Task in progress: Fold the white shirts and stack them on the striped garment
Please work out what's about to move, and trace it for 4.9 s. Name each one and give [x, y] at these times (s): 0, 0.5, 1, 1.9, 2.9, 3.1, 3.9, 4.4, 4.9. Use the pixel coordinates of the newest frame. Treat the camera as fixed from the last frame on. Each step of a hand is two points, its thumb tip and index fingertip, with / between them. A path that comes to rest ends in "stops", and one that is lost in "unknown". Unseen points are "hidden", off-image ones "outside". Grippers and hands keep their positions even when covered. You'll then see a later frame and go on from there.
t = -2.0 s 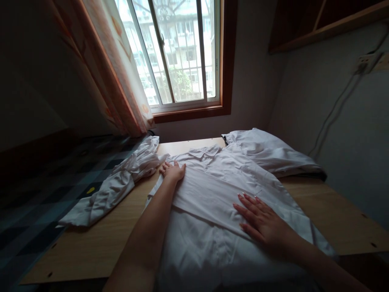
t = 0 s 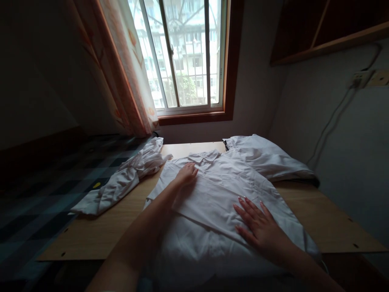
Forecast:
left hand: [196, 169]/[194, 163] [194, 162]/[189, 158] [190, 159]/[184, 156] unknown
right hand: [238, 228]/[233, 207] [238, 229]/[233, 209] [238, 228]/[233, 208] [209, 173]/[208, 167] [215, 161]/[220, 155] [216, 160]/[221, 155] [226, 179]/[225, 172] [257, 163]/[254, 163] [292, 163]/[299, 174]

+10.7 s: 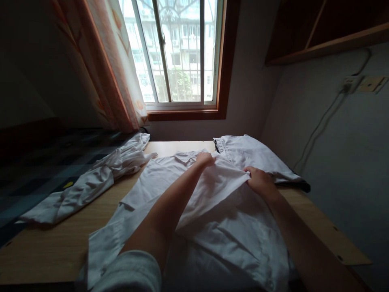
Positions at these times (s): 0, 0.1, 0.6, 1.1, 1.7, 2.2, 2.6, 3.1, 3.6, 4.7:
white collared long-sleeve shirt: [201, 213] [200, 212] [200, 206] [201, 204] [200, 205] [201, 210] [199, 213] [197, 212] [198, 212] [194, 211]
right hand: [246, 178]/[243, 173] [247, 178]/[244, 174] [250, 177]/[243, 172] [250, 182]/[243, 180] [250, 186]/[241, 186] [245, 177]/[241, 172] [245, 181]/[251, 187] [253, 188]/[248, 186] [254, 185]/[249, 185] [216, 170]/[220, 161]

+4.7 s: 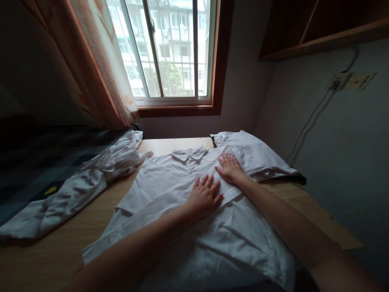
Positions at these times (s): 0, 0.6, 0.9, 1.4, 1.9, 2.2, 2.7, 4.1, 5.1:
left hand: [223, 195]/[220, 182] [223, 196]/[220, 183] [223, 196]/[220, 183] [223, 197]/[220, 184] [228, 201]/[219, 181] [228, 201]/[218, 180] [226, 200]/[217, 181] [178, 223]/[173, 203] [127, 263]/[133, 234]
right hand: [216, 167]/[219, 157] [218, 158]/[224, 150] [219, 156]/[224, 150] [223, 155]/[224, 149] [218, 173]/[212, 166] [222, 179]/[220, 171] [228, 174]/[227, 165] unknown

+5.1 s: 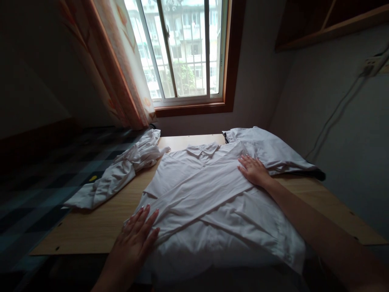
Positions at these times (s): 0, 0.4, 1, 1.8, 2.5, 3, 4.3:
left hand: [155, 232]/[158, 212] [160, 217]/[155, 197] [221, 181]/[219, 171] stops
right hand: [240, 167]/[239, 159] [240, 167]/[239, 159] [240, 168]/[239, 160] [225, 179]/[220, 171] [229, 178]/[224, 170] [229, 178]/[224, 170] [228, 154]/[233, 148]

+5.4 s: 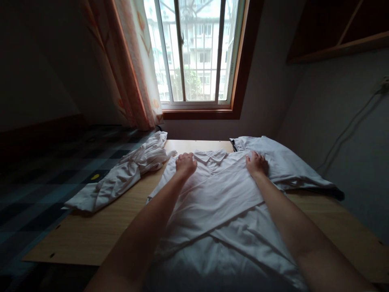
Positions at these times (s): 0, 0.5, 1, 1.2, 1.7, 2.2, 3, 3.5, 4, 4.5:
white collared long-sleeve shirt: [216, 211] [215, 209] [215, 209] [215, 208] [213, 210] [217, 203] [213, 176] [215, 166] [215, 191] [216, 193]
left hand: [195, 162]/[193, 156] [177, 162]/[180, 153] [182, 160]/[180, 154] [179, 163]/[178, 155] [176, 162]/[175, 158] [170, 144]/[168, 144] [164, 106]/[160, 108] [163, 126]/[160, 128] [150, 190]/[153, 186] [149, 190]/[151, 188]
right hand: [248, 157]/[252, 153] [249, 158]/[251, 151] [247, 158]/[246, 154] [246, 156]/[245, 157] [247, 154]/[246, 155] [257, 138]/[259, 140] [263, 95]/[268, 97] [274, 126]/[276, 128] [294, 206]/[283, 203] [293, 203]/[278, 188]

